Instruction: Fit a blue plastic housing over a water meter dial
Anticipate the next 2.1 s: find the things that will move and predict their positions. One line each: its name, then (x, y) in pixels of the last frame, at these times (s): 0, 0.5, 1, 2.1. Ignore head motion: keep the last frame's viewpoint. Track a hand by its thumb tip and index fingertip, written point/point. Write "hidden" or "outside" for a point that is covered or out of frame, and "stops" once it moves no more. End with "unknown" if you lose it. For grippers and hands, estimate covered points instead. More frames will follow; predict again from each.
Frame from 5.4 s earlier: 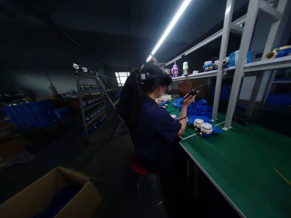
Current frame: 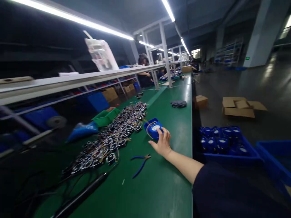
assembled water meter in blue housing: (154, 129) (157, 126) (164, 140) (174, 157)
right hand: (151, 143)/(157, 131) (158, 129)/(164, 122) (165, 146)/(172, 134) (176, 170)/(182, 148)

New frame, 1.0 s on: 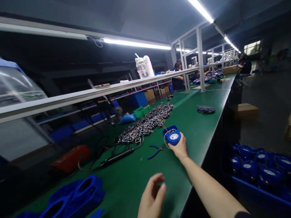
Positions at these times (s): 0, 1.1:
assembled water meter in blue housing: (172, 136) (176, 151)
right hand: (172, 140)/(180, 132) (175, 161)/(184, 146)

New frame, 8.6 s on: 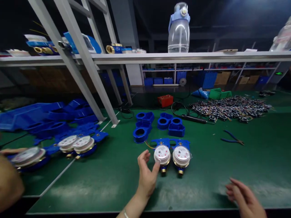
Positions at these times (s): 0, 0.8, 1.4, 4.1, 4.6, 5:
white-dial water meter with blue base plate: (181, 155) (187, 150) (191, 150) (199, 162) stops
blue plastic meter housing: (176, 127) (176, 127) (180, 128) hidden (178, 132) (177, 134)
left hand: (157, 162)/(149, 151) (161, 155)/(158, 144) (185, 163)/(182, 153) unknown

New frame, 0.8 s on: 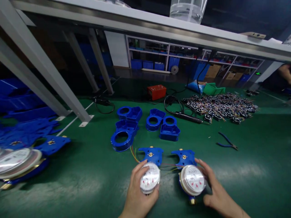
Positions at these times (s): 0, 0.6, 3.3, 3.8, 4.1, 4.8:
white-dial water meter with blue base plate: (191, 176) (198, 180) (203, 187) stops
blue plastic meter housing: (169, 129) (174, 132) hidden (175, 143) (172, 142) (174, 144)
left hand: (152, 181)/(149, 167) (189, 200)/(184, 182) unknown
right hand: (204, 191)/(200, 161) (182, 141)/(181, 137) (178, 190)/(180, 186) (196, 152)/(191, 152) (199, 150)/(196, 151) (194, 154)/(189, 152)

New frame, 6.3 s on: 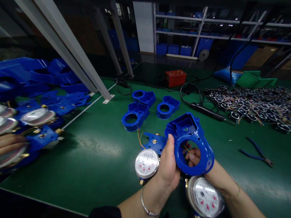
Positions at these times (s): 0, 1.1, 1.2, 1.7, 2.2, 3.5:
blue plastic meter housing: (189, 143) (206, 167) (209, 170) (208, 178) (207, 179) (204, 170)
left hand: (174, 136)/(183, 135) (193, 152)/(182, 136) (200, 158)/(188, 135) (207, 160)/(209, 163) (187, 155)/(192, 158) (183, 145)/(190, 144)
right hand: (189, 157)/(185, 155) (223, 173)/(218, 151) (225, 174)/(221, 152) (222, 184)/(220, 161) (222, 169)/(218, 155) (220, 157)/(212, 152)

